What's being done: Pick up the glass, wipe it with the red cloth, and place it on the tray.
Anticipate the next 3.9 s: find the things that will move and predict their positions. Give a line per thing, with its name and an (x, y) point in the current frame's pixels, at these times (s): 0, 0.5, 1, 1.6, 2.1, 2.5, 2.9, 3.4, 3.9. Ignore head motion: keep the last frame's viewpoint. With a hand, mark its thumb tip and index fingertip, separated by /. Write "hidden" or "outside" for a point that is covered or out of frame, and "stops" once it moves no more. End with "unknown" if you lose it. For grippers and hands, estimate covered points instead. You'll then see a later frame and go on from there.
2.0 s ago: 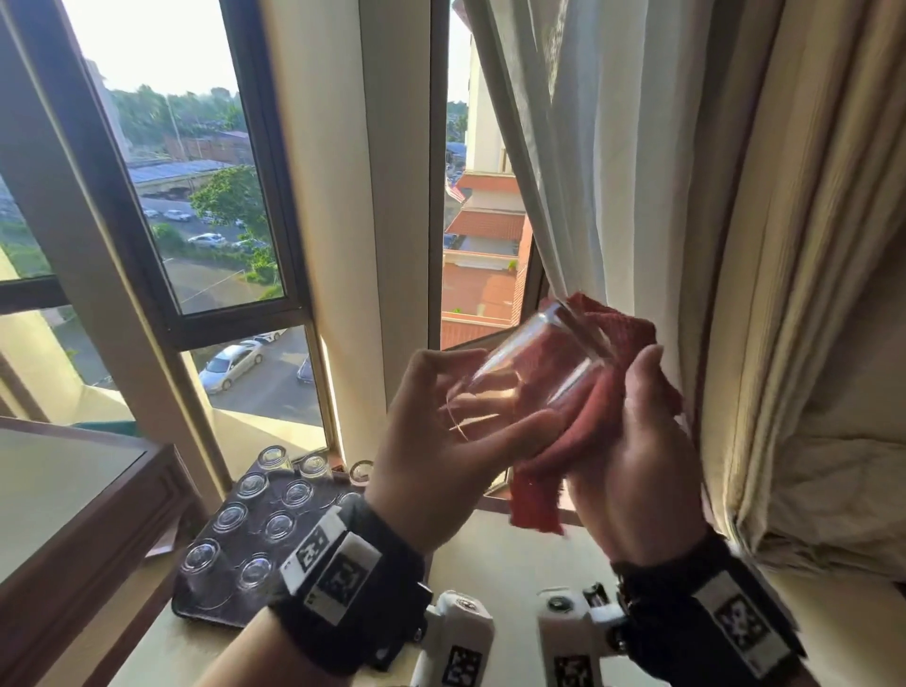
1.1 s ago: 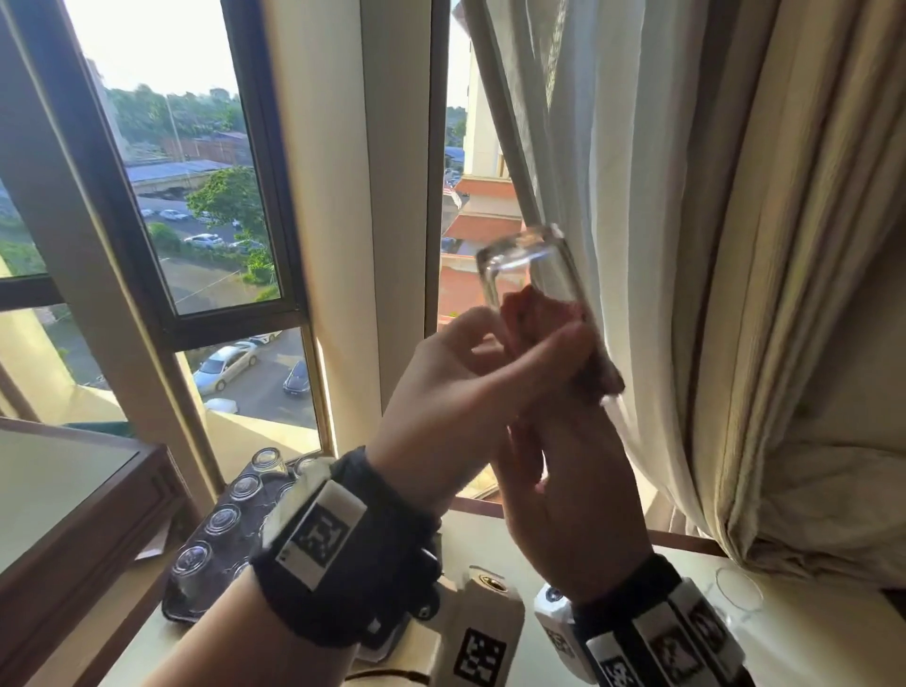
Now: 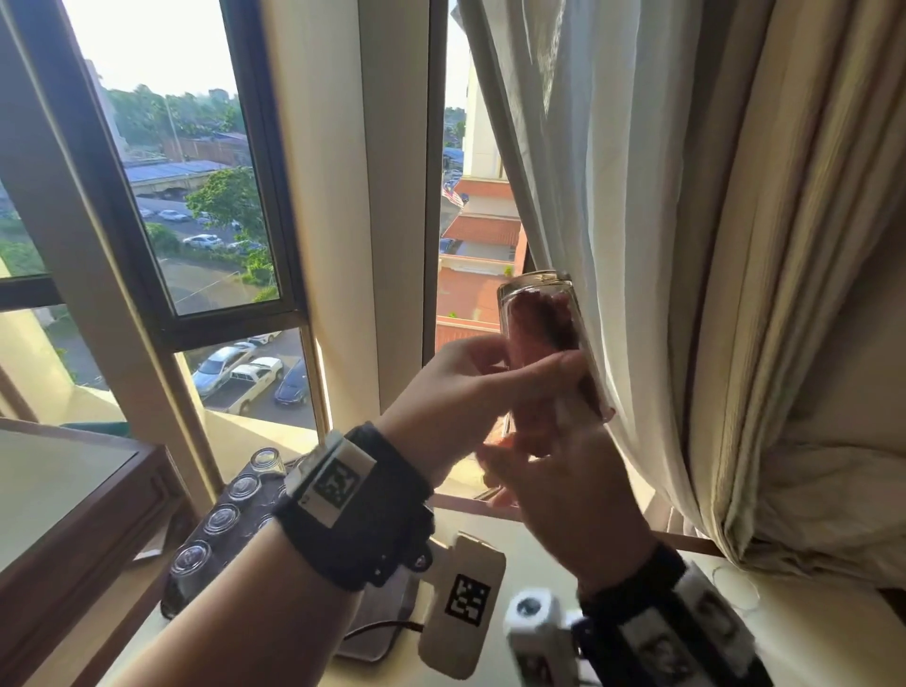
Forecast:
clear drinking glass: (552, 351) (532, 355) (531, 351) (494, 369) (476, 366) (485, 363) (468, 379) (433, 395) (372, 461)
red cloth: (544, 354) (582, 375) (535, 366) (494, 399) (463, 408) (528, 396) (469, 409) (434, 431) (453, 510)
left hand: (558, 367)/(556, 388) (530, 382)/(538, 373) (536, 325)/(532, 349) (477, 339)/(496, 359) (453, 339)/(477, 350) (437, 354)/(478, 395) (464, 387)/(482, 379) (430, 393)/(452, 402) (400, 470)/(379, 448)
right hand: (497, 426)/(503, 392) (578, 371)/(567, 389) (466, 426)/(491, 366) (440, 478)/(465, 487) (492, 411)/(425, 339) (479, 409)/(494, 425) (409, 465)/(434, 374) (389, 489)/(388, 456) (431, 547)/(430, 509)

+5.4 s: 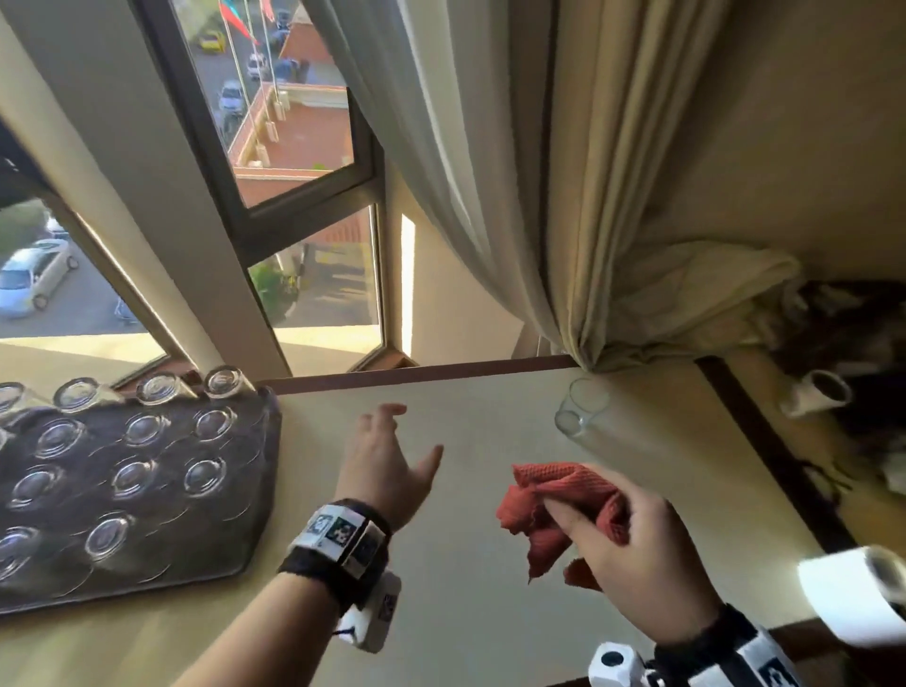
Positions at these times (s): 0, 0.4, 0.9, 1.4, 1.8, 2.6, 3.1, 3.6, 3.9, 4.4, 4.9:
clear drinking glass: (580, 405) (580, 405) (586, 417) (397, 424) (173, 433) (83, 416) (139, 393) (244, 376) (159, 279) (213, 275) (241, 302)
red cloth: (558, 507) (733, 488) (738, 487) (505, 373) (138, 439) (36, 530) (88, 464) (253, 318) (139, 415) (233, 318) (277, 263)
left hand: (439, 445)/(403, 409) (610, 430)/(591, 359) (611, 420)/(582, 381) (350, 334)/(423, 348) (9, 327)/(233, 337) outside/(166, 325) outside/(153, 293) (109, 265)/(254, 278) (31, 96)/(218, 220) (35, 139)/(226, 195) outside/(250, 199)
right hand: (553, 502)/(543, 484) (717, 490)/(723, 473) (732, 482)/(731, 471) (499, 368)/(494, 357) (123, 599)/(147, 403) (27, 660)/(81, 446) (46, 584)/(172, 337) (275, 341)/(289, 188) (190, 450)/(179, 269) (273, 337)/(233, 207) (270, 289)/(273, 165)

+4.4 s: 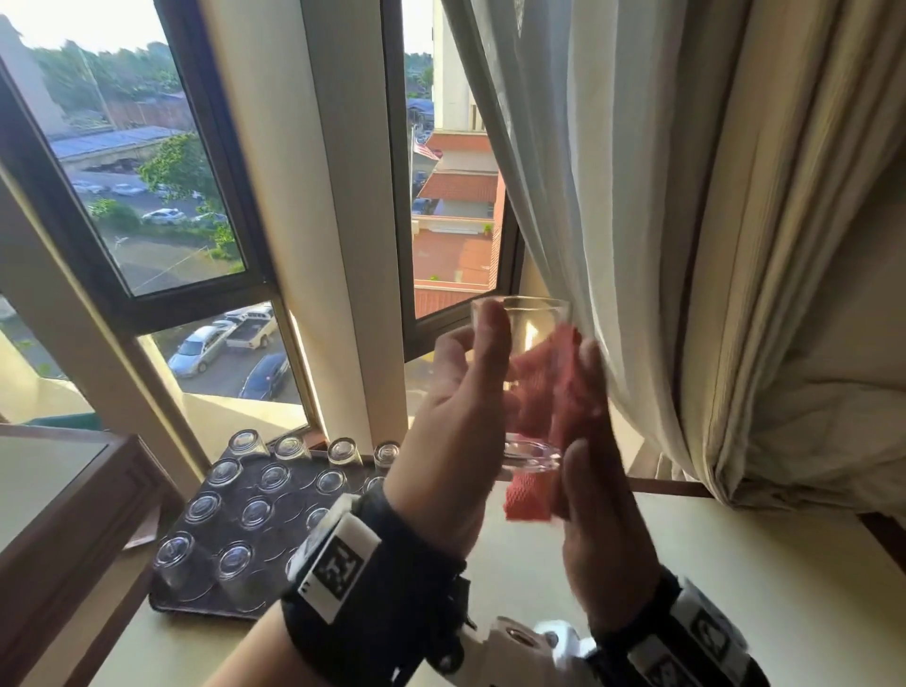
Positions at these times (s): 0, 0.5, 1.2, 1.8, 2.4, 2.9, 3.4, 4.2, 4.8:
clear drinking glass: (521, 384) (551, 402) (514, 379) (543, 378) (559, 403) (543, 386) (521, 355) (555, 377) (518, 353)
red cloth: (549, 411) (591, 386) (547, 365) (568, 391) (604, 349) (581, 323) (552, 345) (590, 336) (555, 345)
left hand: (492, 322)/(527, 340) (518, 319)/(549, 346) (496, 295)/(537, 328) (497, 301)/(541, 329) (567, 349)/(562, 366) (518, 303)/(552, 337) (499, 285)/(553, 289) (526, 300)/(550, 325) (468, 272)/(520, 301)
right hand: (569, 424)/(561, 355) (598, 400)/(587, 337) (571, 417)/(546, 337) (582, 410)/(565, 347) (640, 343)/(640, 255) (599, 363)/(582, 274) (583, 415)/(511, 374) (623, 337)/(588, 275) (572, 406)/(540, 317)

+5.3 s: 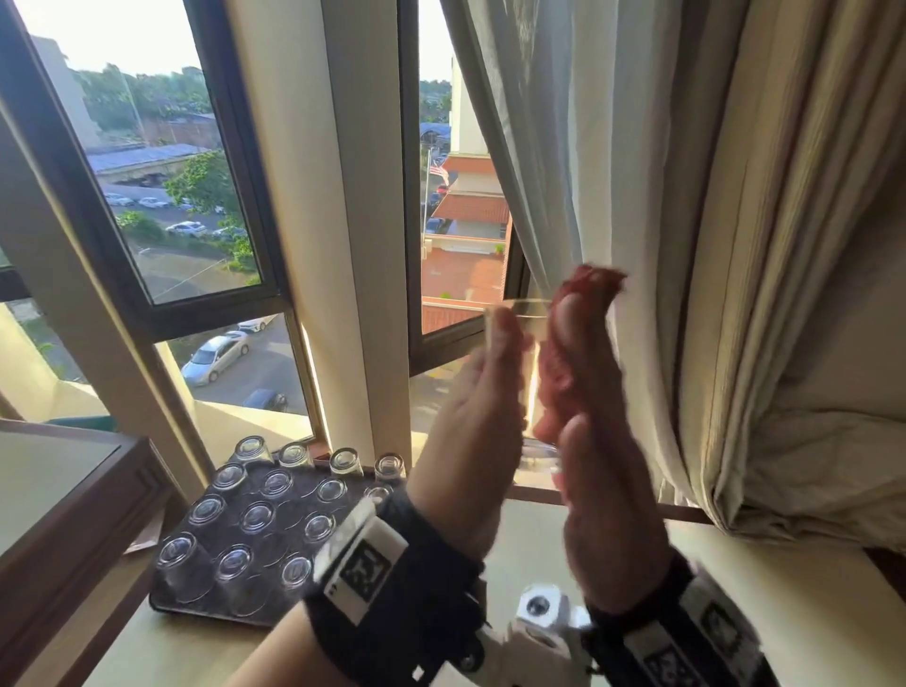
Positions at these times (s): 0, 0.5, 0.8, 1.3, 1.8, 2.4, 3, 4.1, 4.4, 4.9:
clear drinking glass: (527, 385) (514, 364) (555, 399) (564, 395) (540, 378) (499, 348) (514, 366) (521, 350) (544, 361) (540, 384)
red cloth: (569, 347) (537, 358) (604, 357) (613, 348) (577, 306) (534, 395) (543, 397) (522, 468) (592, 397) (595, 407)
left hand: (506, 309)/(546, 354) (482, 286)/(518, 319) (518, 320)/(562, 356) (560, 347)/(579, 369) (508, 307)/(541, 338) (508, 276)/(508, 300) (477, 299)/(523, 322) (565, 364)/(510, 294) (539, 403)/(479, 327) (537, 427)/(493, 351)
right hand: (570, 400)/(549, 320) (543, 421)/(524, 332) (612, 383)/(556, 347) (647, 346)/(627, 273) (558, 343)/(555, 271) (532, 448)/(508, 379) (575, 398)/(575, 327) (588, 394)/(528, 370) (659, 355)/(577, 344) (648, 350)/(578, 340)

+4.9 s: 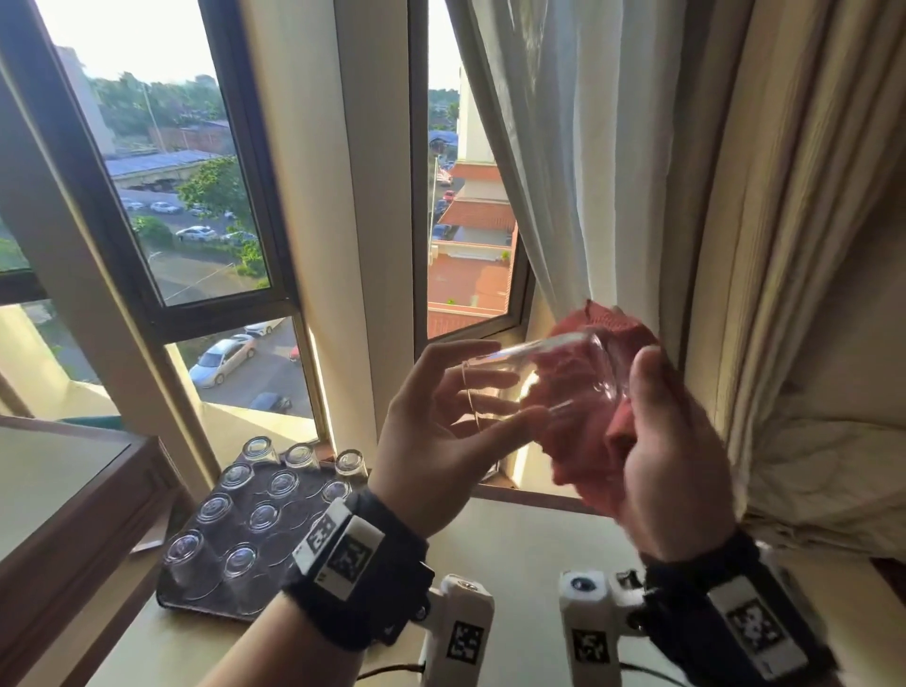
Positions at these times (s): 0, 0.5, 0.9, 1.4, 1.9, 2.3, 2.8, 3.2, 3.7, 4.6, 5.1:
clear drinking glass: (542, 385) (548, 383) (558, 407) (517, 351) (570, 350) (546, 351) (530, 349) (525, 354) (538, 365) (530, 368) (537, 375)
red cloth: (595, 408) (598, 414) (611, 383) (549, 351) (573, 360) (548, 368) (529, 354) (527, 383) (557, 397) (538, 372) (541, 380)
left hand: (538, 426)/(497, 353) (541, 423)/(500, 352) (552, 442)/(505, 369) (530, 362)/(540, 379) (602, 386)/(586, 370) (576, 382)/(561, 368) (575, 368)/(564, 380) (555, 359)/(549, 384) (561, 391)/(561, 383) (542, 350)/(541, 367) (550, 348)/(545, 374)
right hand: (646, 353)/(580, 343) (663, 360)/(601, 341) (648, 334)/(588, 344) (556, 408)/(556, 349) (576, 407)/(570, 377) (511, 463)/(511, 417) (522, 433)/(513, 461) (516, 432)/(510, 450) (593, 358)/(530, 367) (510, 454)/(502, 444) (520, 456)/(505, 454)

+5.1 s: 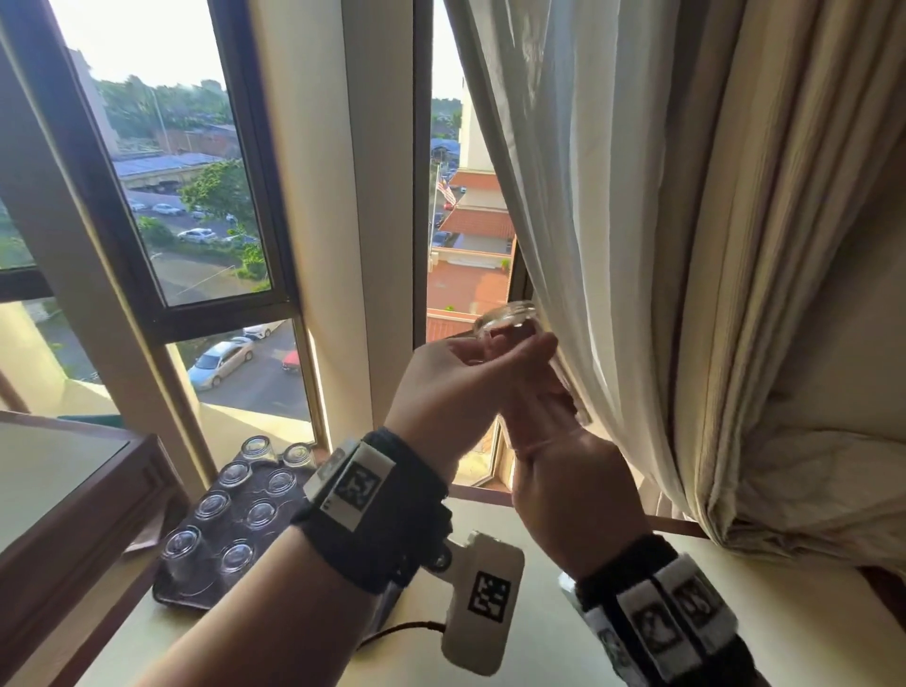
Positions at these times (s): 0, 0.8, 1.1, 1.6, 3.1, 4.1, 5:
clear drinking glass: (529, 374) (505, 364) (537, 371) (544, 367) (518, 335) (471, 365) (337, 590)
red cloth: (534, 380) (531, 382) (538, 403) (549, 387) (527, 369) (487, 398) (432, 598)
left hand: (542, 349)/(537, 373) (525, 326)/(531, 374) (527, 347)/(547, 350) (525, 341)/(539, 356) (529, 327)/(532, 346) (461, 364)/(461, 346) (360, 607)/(331, 577)
right hand: (513, 452)/(498, 450) (505, 429)/(492, 375) (469, 485)/(482, 418) (490, 463)/(495, 400) (497, 426)/(503, 436) (469, 405)/(444, 373) (424, 608)/(408, 580)

